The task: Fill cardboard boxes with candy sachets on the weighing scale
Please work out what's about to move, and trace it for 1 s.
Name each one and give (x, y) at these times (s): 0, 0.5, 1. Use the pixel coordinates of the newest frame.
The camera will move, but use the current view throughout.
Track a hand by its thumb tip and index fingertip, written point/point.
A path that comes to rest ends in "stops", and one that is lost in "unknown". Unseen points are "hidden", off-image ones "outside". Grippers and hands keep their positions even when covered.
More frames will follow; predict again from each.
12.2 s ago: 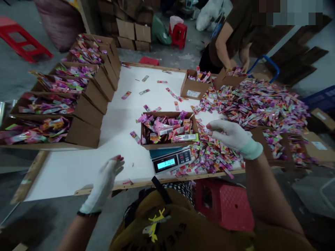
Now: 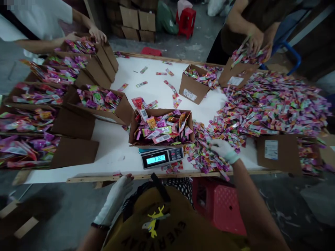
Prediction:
right hand: (211, 147)/(209, 149) (192, 119)/(190, 125) (194, 118)/(188, 121)

